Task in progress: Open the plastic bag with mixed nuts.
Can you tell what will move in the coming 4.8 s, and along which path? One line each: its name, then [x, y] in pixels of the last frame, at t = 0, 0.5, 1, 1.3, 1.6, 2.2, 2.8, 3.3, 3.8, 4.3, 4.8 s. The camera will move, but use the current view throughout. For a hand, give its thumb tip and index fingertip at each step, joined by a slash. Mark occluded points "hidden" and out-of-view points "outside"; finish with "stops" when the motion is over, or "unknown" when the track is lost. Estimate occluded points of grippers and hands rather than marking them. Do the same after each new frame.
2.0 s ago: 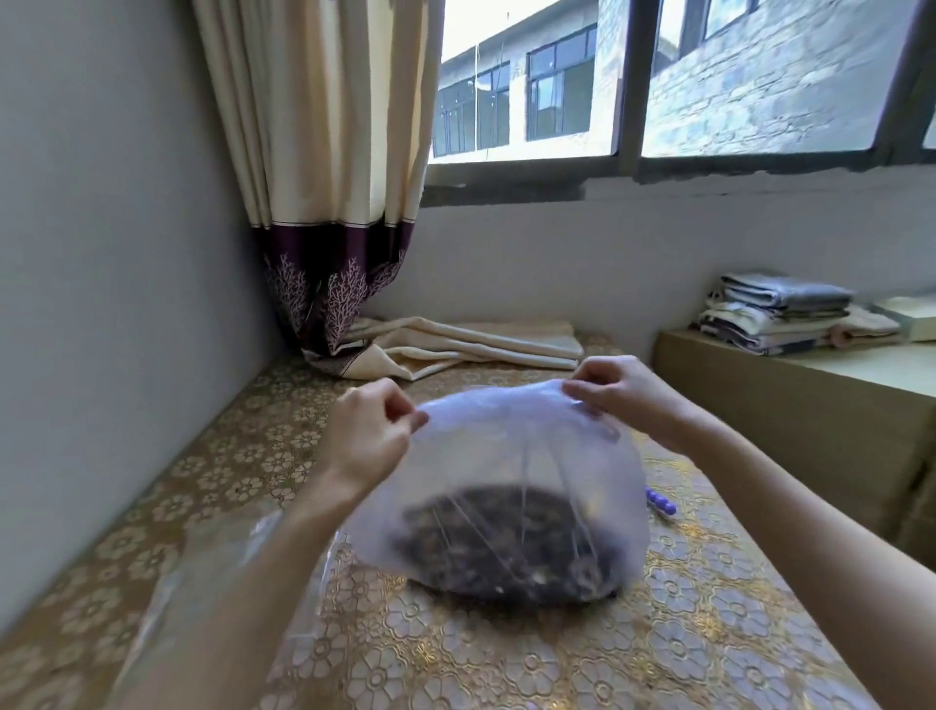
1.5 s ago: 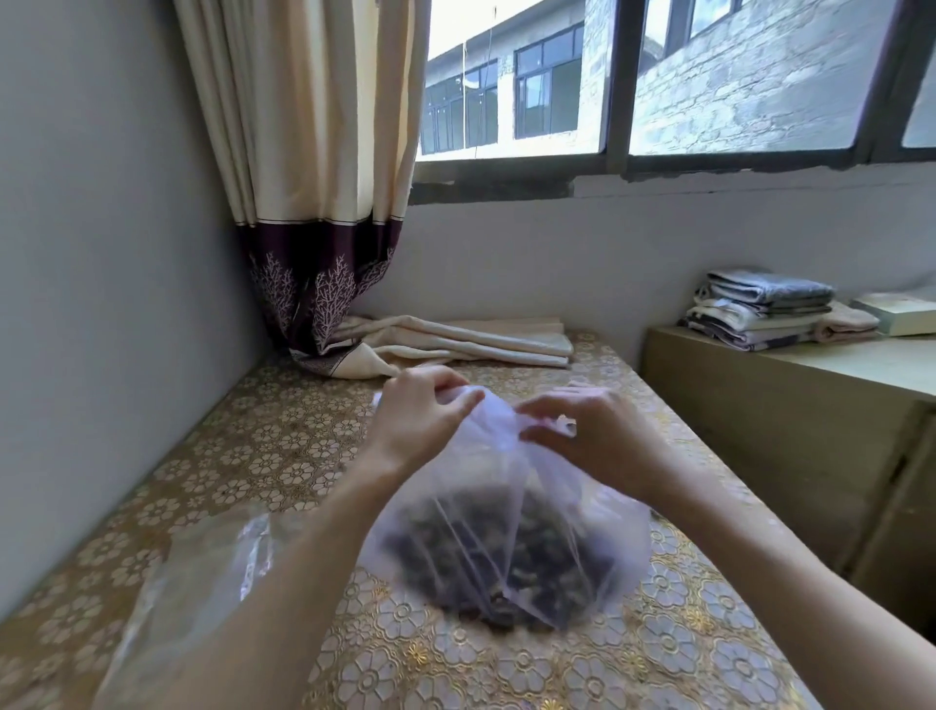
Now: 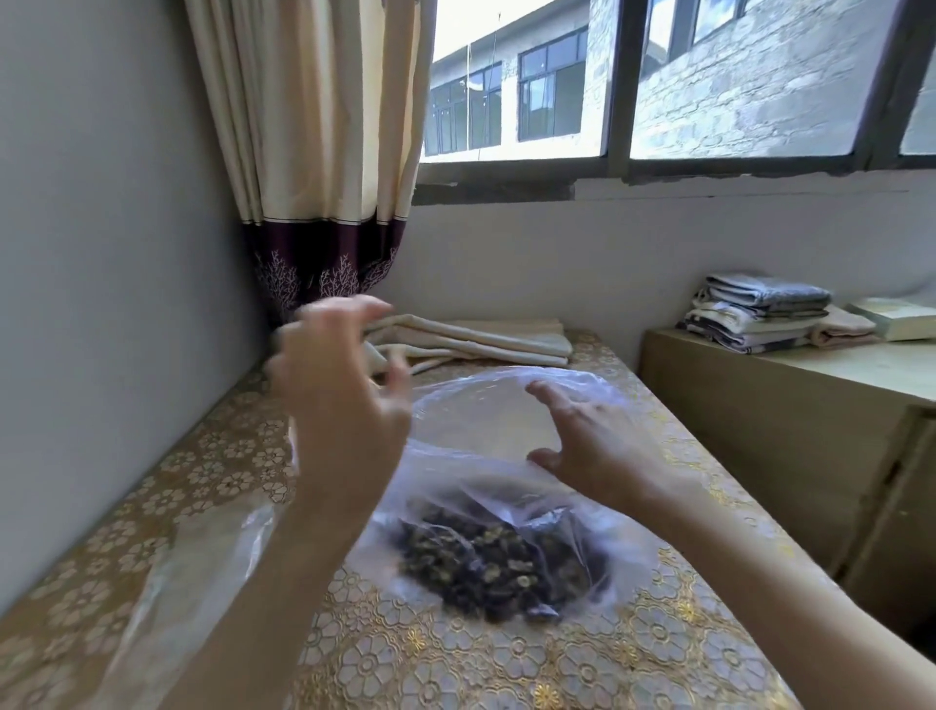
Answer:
translucent plastic bag of mixed nuts: [500, 505] [498, 514] [496, 528] [502, 512] [508, 512] [501, 523] [501, 530] [502, 532] [491, 534] stops
left hand: [393, 347]/[381, 309] [422, 512]/[410, 427] [407, 481]/[400, 473] [413, 433]/[413, 438] [417, 426]/[423, 434] [392, 427]/[400, 434] [455, 452]/[459, 423] [471, 556]/[479, 515] [460, 579]/[448, 587] [393, 625]/[413, 608] [397, 551]/[383, 590]
right hand: [523, 443]/[523, 368] [567, 474]/[579, 412] [568, 498]/[588, 502] [599, 414]/[607, 411] [554, 373]/[570, 363] [543, 471]/[565, 476] [560, 441]/[553, 450] [604, 441]/[609, 412] [571, 503]/[625, 552] [632, 515]/[614, 506] [637, 525]/[629, 517]

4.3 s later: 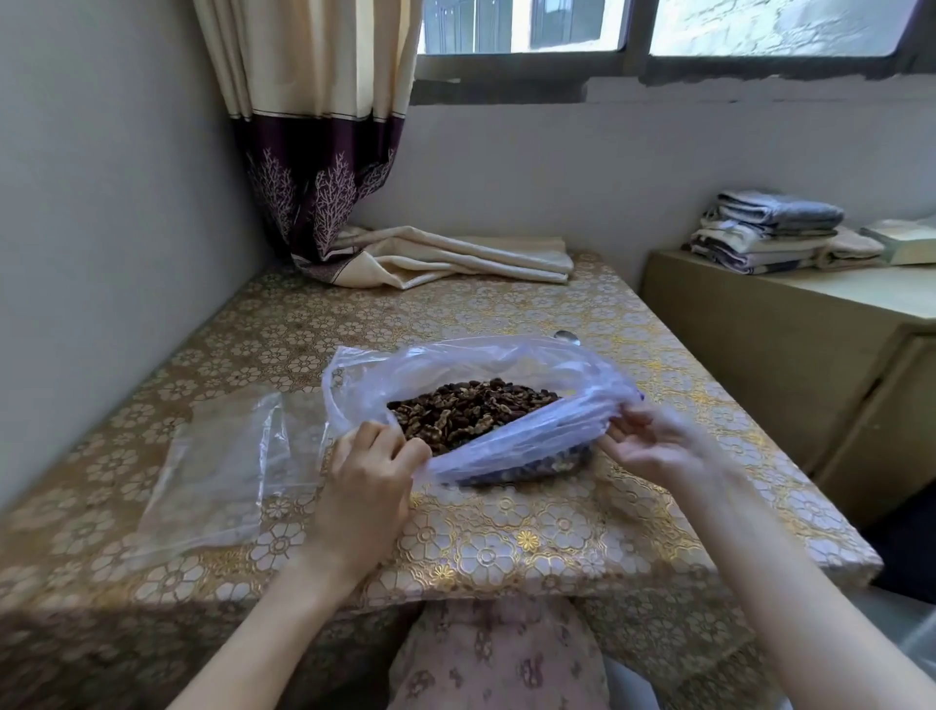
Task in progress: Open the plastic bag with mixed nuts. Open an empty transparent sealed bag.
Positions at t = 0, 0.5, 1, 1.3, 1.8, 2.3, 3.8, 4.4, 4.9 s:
translucent plastic bag of mixed nuts: [480, 414] [479, 413] [481, 412] [478, 415] [490, 415] [481, 414] [470, 384] stops
small transparent zip bag: [234, 461] [234, 461] [234, 461] [234, 461] [234, 461] [234, 461] [247, 419] [400, 300] [466, 304]
left hand: [394, 485]/[412, 469] [397, 422]/[385, 455] [387, 365]/[390, 373] [368, 381]/[374, 379] [416, 344]/[415, 327] [389, 347]/[389, 365] [282, 407]/[283, 409] [391, 300]/[401, 302] [465, 338]/[467, 332]
right hand: [616, 401]/[600, 395] [620, 410]/[613, 405] [569, 385]/[580, 383] [566, 372]/[567, 381] [578, 338]/[606, 348] [579, 369]/[578, 380] [505, 423]/[510, 393] [450, 370]/[462, 336] [478, 341]/[466, 341]

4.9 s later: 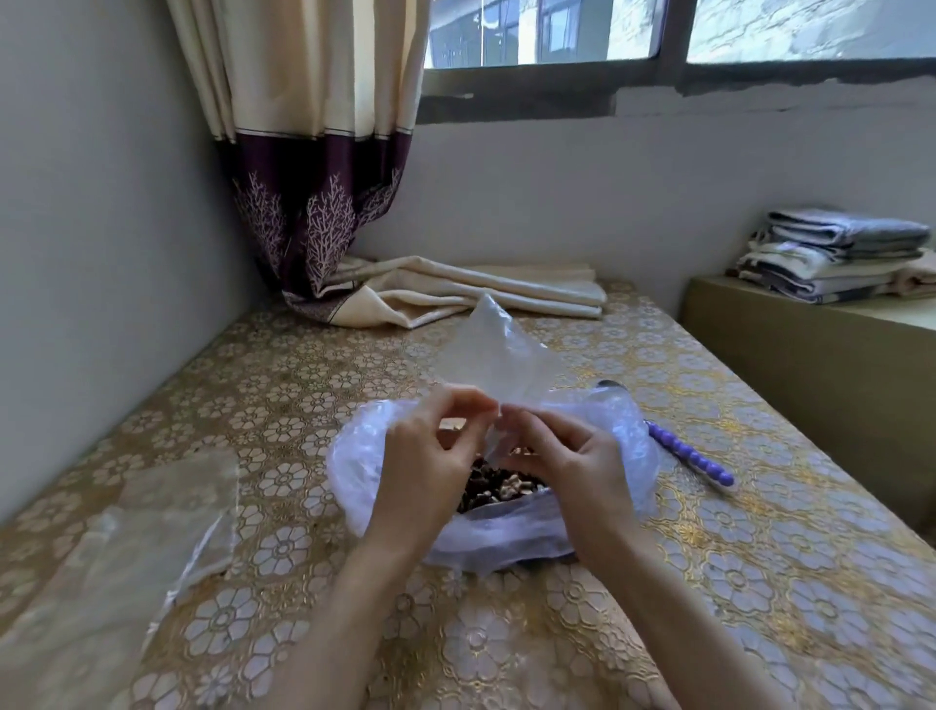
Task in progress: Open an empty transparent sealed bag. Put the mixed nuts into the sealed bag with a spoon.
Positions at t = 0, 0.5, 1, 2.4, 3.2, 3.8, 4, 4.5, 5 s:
small transparent zip bag: [494, 366] [529, 403] [540, 410] [526, 396] [518, 423] [409, 506] [389, 517] [378, 496] [392, 480]
left hand: [491, 410]/[494, 402] [543, 457]/[526, 416] [496, 435]/[510, 431] [496, 422]/[490, 413] [549, 511]/[524, 327] [445, 549]/[426, 421] [423, 545]/[412, 420] [393, 487]/[385, 452] [436, 478]/[388, 446]
right hand: [510, 414]/[493, 417] [527, 427]/[526, 440] [508, 436]/[510, 456] [537, 413]/[522, 398] [519, 404]/[517, 413] [446, 498]/[445, 491] [429, 536]/[418, 455] [574, 434]/[562, 423] [691, 442]/[697, 455]

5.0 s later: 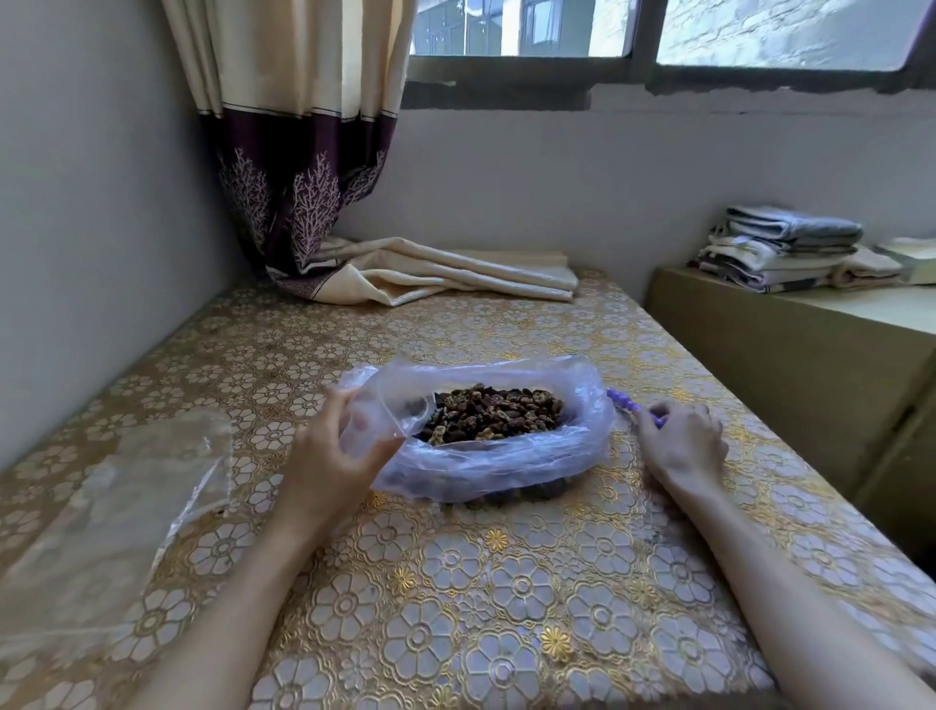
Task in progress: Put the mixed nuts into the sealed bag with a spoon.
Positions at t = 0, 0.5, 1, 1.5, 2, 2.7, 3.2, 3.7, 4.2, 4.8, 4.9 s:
small transparent zip bag: [380, 417] [374, 414] [380, 419] [386, 414] [383, 415] [367, 421] [355, 418] [356, 415] [366, 410] stops
metal spoon with purple handle: [622, 401] [628, 340] [566, 379] [561, 384] [562, 374] [419, 361] [482, 329] [558, 359] [540, 380] [543, 366] [536, 356]
left hand: [417, 424]/[374, 400] [409, 432]/[361, 379] [404, 434]/[370, 394] [412, 429]/[379, 392] [411, 432]/[377, 401] [405, 430]/[379, 418] [393, 416]/[372, 392] [396, 417]/[371, 398] [392, 419]/[372, 396] stops
right hand: [643, 405]/[649, 417] [663, 350]/[669, 349] [605, 360]/[590, 372] [589, 357]/[575, 379] [601, 345]/[587, 365] [443, 325]/[442, 350] [540, 300]/[516, 308] [588, 334]/[581, 350] [568, 354]/[554, 379] [589, 338]/[573, 358] [587, 325]/[569, 347]

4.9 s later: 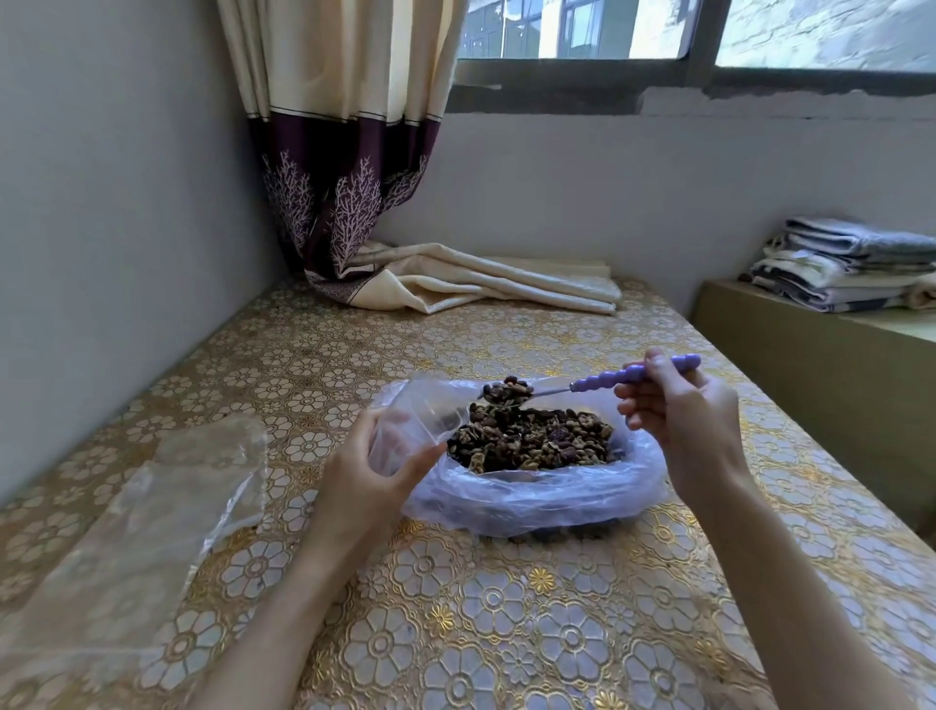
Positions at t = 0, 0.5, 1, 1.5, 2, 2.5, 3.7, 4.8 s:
small transparent zip bag: [409, 433] [399, 437] [387, 433] [388, 434] [392, 433] [392, 435] [384, 439] [383, 443]
metal spoon with purple handle: [594, 382] [480, 384] [578, 354] [584, 398] [557, 410] [566, 389] [589, 395] [543, 410]
left hand: [442, 450]/[418, 409] [443, 439]/[416, 419] [423, 437]/[402, 408] [424, 439]/[400, 399] [424, 441]/[402, 406] [427, 444]/[405, 407] [417, 435]/[400, 405] [427, 429]/[404, 408]
right hand: [649, 349]/[628, 372] [510, 349]/[494, 364] [639, 321]/[615, 340] [611, 366]/[592, 401] [592, 389]/[579, 406] [615, 367]/[594, 386] [621, 361]/[608, 384] [576, 398]/[562, 411]

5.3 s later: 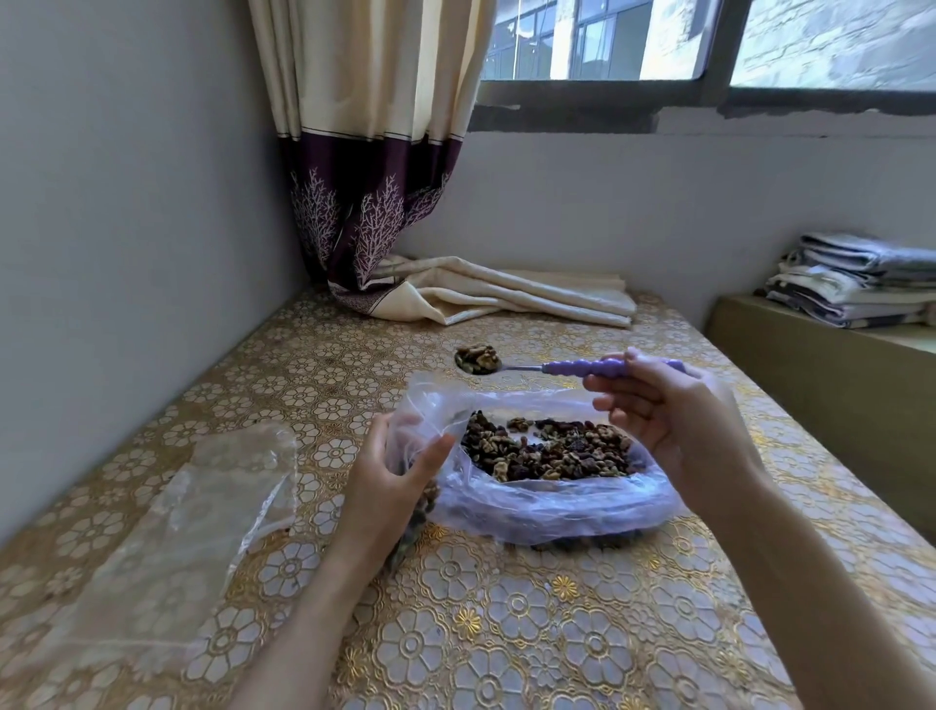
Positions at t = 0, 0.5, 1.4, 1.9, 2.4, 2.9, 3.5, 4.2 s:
metal spoon with purple handle: [570, 367] [506, 395] [592, 421] [569, 426] [590, 392] [521, 381] [589, 386] [553, 412]
left hand: [457, 444]/[434, 416] [449, 447]/[429, 402] [442, 442]/[426, 412] [448, 438]/[428, 413] [458, 435]/[435, 413] [450, 442]/[431, 401] [432, 436]/[419, 411] [441, 430]/[423, 413]
right hand: [623, 351]/[600, 365] [547, 387]/[526, 377] [622, 399]/[607, 411] [606, 396]/[588, 420] [645, 364]/[621, 387] [572, 344]/[550, 369] [637, 361]/[614, 378] [575, 388]/[549, 408]

